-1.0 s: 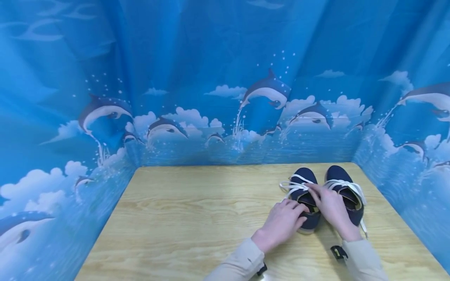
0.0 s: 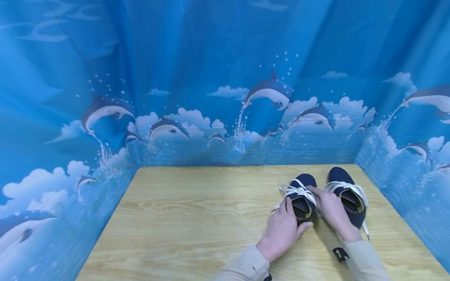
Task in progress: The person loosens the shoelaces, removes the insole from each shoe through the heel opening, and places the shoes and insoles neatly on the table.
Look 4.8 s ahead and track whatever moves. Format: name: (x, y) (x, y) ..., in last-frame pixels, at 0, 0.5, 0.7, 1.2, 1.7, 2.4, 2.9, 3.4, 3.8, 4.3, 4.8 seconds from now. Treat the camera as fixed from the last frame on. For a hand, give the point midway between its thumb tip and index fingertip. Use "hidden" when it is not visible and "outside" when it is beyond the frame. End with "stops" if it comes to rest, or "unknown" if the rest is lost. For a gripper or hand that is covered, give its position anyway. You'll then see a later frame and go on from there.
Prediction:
navy canvas shoe: (302, 201) (299, 202) (296, 204) (294, 205) (291, 206) (282, 209) (273, 212) (264, 215) (259, 216) (254, 216) (253, 214)
white shoelace: (299, 191) (300, 193) (298, 195) (296, 200) (295, 201) (285, 207) (276, 210) (267, 213) (260, 214) (254, 214) (251, 214)
left hand: (298, 209) (293, 209) (287, 209) (281, 208) (279, 208) (269, 208) (260, 210) (250, 211) (242, 212) (237, 213) (235, 212)
right hand: (311, 190) (309, 193) (308, 197) (309, 198) (301, 197) (293, 205) (284, 209) (276, 212) (270, 214) (264, 215) (254, 212)

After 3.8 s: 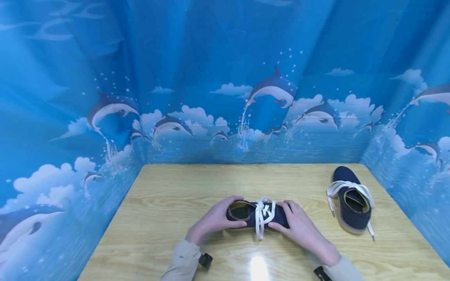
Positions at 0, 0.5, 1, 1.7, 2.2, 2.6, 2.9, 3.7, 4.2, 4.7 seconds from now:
white shoelace: (262, 212) (256, 212) (253, 212) (253, 212) (254, 212) (252, 209) stops
left hand: (245, 210) (239, 211) (238, 210) (239, 201) (249, 211) (245, 207) (243, 199) (232, 207) (245, 208) (243, 208)
right hand: (272, 213) (267, 214) (256, 211) stops

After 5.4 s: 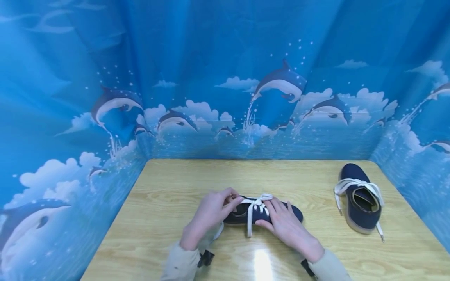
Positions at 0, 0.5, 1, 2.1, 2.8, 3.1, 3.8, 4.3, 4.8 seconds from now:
left hand: (241, 200) (250, 203) (235, 189) (238, 187) (248, 203) (247, 197) (252, 206) (246, 195) (255, 199)

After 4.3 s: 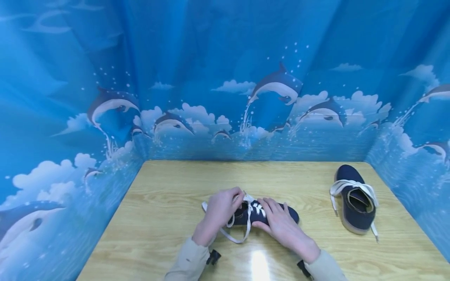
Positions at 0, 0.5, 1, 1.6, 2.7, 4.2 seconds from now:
left hand: (243, 197) (252, 200) (244, 184) (252, 205) (252, 206) (250, 216)

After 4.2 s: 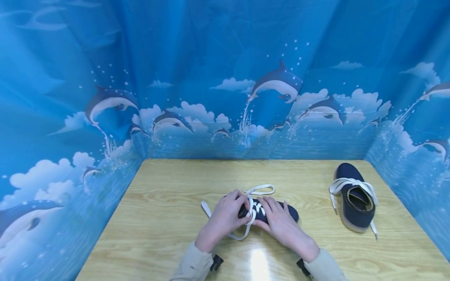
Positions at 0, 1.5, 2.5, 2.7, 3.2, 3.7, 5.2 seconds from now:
left hand: (249, 215) (247, 205) (242, 209) (248, 209) (244, 191) (242, 198) (249, 224)

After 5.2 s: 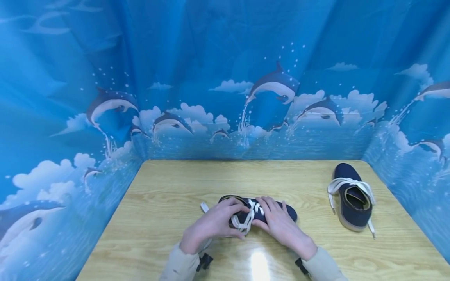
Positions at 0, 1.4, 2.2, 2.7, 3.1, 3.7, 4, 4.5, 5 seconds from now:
left hand: (248, 223) (247, 216) (247, 191) (243, 205) (252, 191) (258, 196) (257, 217) (251, 183) (247, 213)

